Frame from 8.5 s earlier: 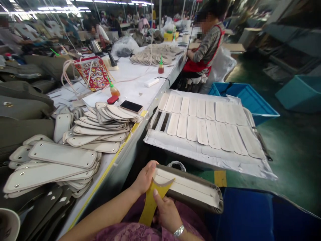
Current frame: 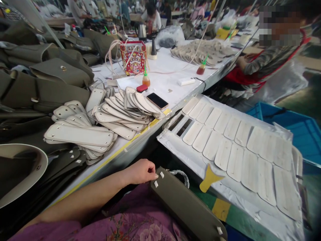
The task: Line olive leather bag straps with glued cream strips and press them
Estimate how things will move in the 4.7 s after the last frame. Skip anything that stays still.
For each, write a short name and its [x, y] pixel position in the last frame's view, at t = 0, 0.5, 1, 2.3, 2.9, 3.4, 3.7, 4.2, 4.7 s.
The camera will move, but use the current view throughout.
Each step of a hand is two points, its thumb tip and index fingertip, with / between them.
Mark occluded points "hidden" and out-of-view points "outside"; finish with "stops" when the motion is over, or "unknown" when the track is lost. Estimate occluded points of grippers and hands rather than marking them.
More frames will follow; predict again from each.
olive leather bag with wrapped handle: [179, 181] [186, 185] [193, 193] [199, 196] [195, 193] [191, 195] [189, 189] [185, 184] [179, 179]
olive and cream studded base panel: [187, 206] [189, 210] [179, 202] [185, 206] [194, 214] [190, 213] [185, 209] [182, 201] [177, 201]
left hand: [158, 176]/[153, 179] [157, 178]/[153, 175] outside/[235, 233] outside/[236, 225] [176, 219]/[195, 196] [181, 220]/[194, 200] [164, 216]/[183, 182] [163, 193]/[168, 174] [160, 177]/[167, 168]

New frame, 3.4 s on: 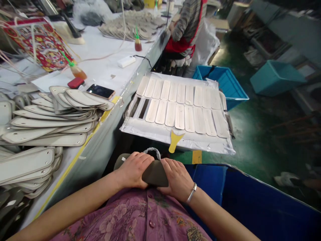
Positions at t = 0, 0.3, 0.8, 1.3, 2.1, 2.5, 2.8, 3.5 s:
olive leather bag with wrapped handle: [153, 159] [150, 156] [145, 154] [138, 153] [143, 152] [140, 148] [155, 154] [157, 160]
olive and cream studded base panel: [154, 173] [150, 172] [146, 168] [141, 170] [145, 169] [143, 164] [152, 168] [149, 174]
left hand: [149, 181]/[156, 162] [133, 187]/[143, 153] [126, 171]/[129, 153] [118, 160]/[126, 150] [117, 182]/[124, 149] [122, 165]/[123, 139] [149, 162]/[151, 147] [159, 193]/[172, 163]
right hand: [160, 187]/[160, 161] [160, 190]/[162, 161] [141, 169]/[149, 158] [135, 161]/[141, 159] [125, 180]/[129, 150] [125, 177]/[130, 150] [160, 158]/[162, 147] unknown

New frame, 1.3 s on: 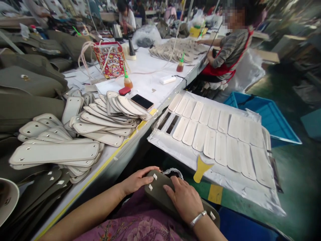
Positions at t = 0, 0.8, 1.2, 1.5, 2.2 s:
olive leather bag with wrapped handle: [172, 177] [177, 178] [177, 173] [190, 185] [192, 194]
olive and cream studded base panel: [173, 199] [178, 200] [179, 195] [185, 201] [181, 207]
left hand: [154, 179]/[159, 169] [147, 203]/[157, 167] [160, 188]/[161, 158] [186, 195]/[187, 175] [189, 236]/[211, 205]
right hand: [166, 185]/[171, 183] [154, 203]/[163, 170] [154, 200]/[162, 170] [195, 192]/[196, 179] unknown

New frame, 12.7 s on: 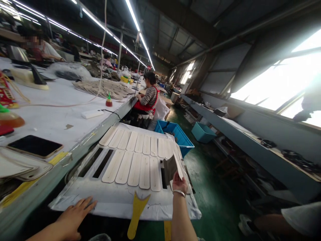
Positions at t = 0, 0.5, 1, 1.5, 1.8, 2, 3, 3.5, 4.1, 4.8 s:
olive leather bag with wrapped handle: [100, 238] [100, 238] [100, 238] [100, 238] [100, 238] [100, 238] outside outside [88, 239] outside
cream strip with olive divider: [175, 167] [155, 176] [105, 176] outside outside outside outside outside outside outside
left hand: [70, 237]/[94, 203] [133, 214]/[134, 166] [69, 225]/[91, 202] unknown
right hand: [180, 175]/[178, 174] [182, 190]/[183, 190] unknown

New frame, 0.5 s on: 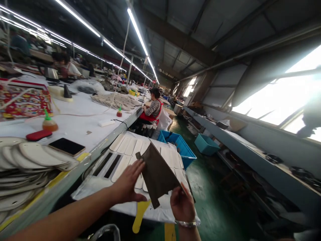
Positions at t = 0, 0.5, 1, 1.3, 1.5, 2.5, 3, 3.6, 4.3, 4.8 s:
olive leather bag with wrapped handle: [104, 235] [104, 235] [104, 235] [104, 235] [104, 235] outside outside [97, 234] outside outside
cream strip with olive divider: [160, 173] [132, 162] [125, 229] [117, 235] outside outside outside outside outside outside
left hand: [142, 198]/[144, 163] [114, 185]/[122, 177] outside outside outside outside outside outside outside outside
right hand: [180, 184]/[180, 184] [160, 213]/[151, 180] outside/[150, 211] outside/[141, 222] outside/[139, 229] outside outside outside outside outside

